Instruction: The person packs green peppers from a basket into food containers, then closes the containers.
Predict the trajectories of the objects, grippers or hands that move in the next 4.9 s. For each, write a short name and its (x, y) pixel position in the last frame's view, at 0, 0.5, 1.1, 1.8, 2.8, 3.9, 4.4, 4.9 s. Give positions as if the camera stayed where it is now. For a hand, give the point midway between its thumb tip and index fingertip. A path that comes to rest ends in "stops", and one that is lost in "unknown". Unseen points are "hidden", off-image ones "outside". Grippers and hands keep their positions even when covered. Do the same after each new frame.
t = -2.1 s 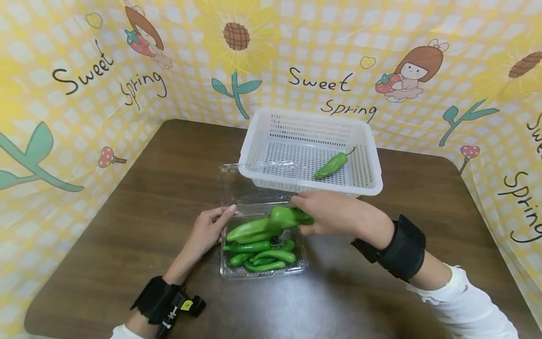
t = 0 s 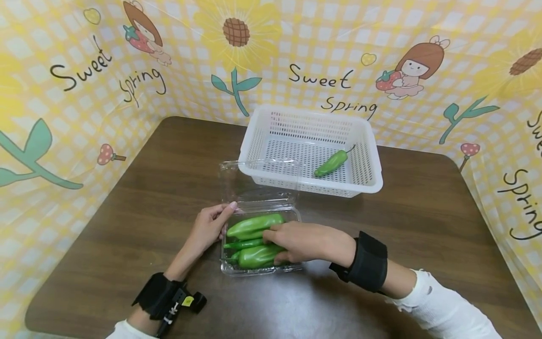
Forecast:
tapered green pepper: (332, 163) (332, 163) (332, 163) (332, 163) (329, 165) (320, 163) (314, 155) (306, 153)
right hand: (263, 255) (272, 243) (287, 212) (316, 148) (321, 152) (320, 161) (318, 158) (313, 157)

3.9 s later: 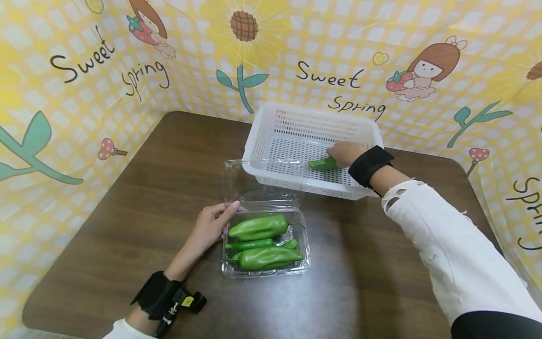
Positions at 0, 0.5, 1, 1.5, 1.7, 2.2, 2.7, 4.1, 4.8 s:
tapered green pepper: (326, 164) (320, 156) (312, 154) (322, 150) (325, 151) (331, 158) (328, 177) (272, 235) (266, 238)
right hand: (326, 162) (324, 158) (319, 158) (324, 157) (326, 157) (331, 165) (328, 186) (275, 236) (272, 239)

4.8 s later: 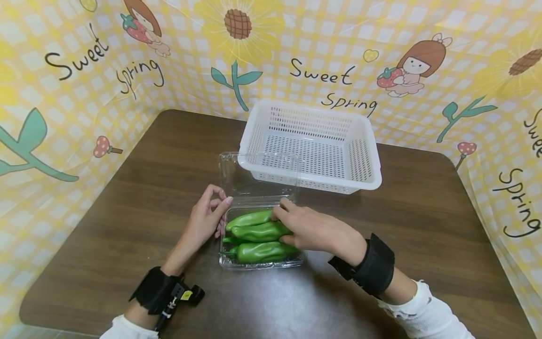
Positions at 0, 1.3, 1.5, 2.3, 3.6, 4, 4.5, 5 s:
left hand: (221, 199) (222, 198) (222, 198) (222, 197) (203, 216) (205, 226) (214, 237) (218, 242)
right hand: (268, 232) (257, 231) (257, 224) (287, 157) (295, 214) (295, 225) (301, 230) (296, 250)

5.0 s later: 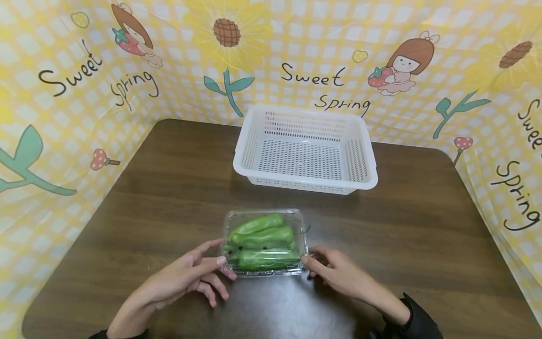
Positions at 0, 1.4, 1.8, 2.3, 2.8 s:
large green pepper: (266, 259) (286, 254) (293, 252) hidden hidden
tapered green pepper: (265, 238) (290, 236) (297, 234) (305, 231) hidden
clear plastic clamshell container: (265, 244) (287, 240) (294, 237) (303, 235) hidden
left hand: (215, 249) (243, 243) (250, 241) (257, 241) unknown
right hand: (294, 254) (311, 272) (316, 269) (323, 265) unknown

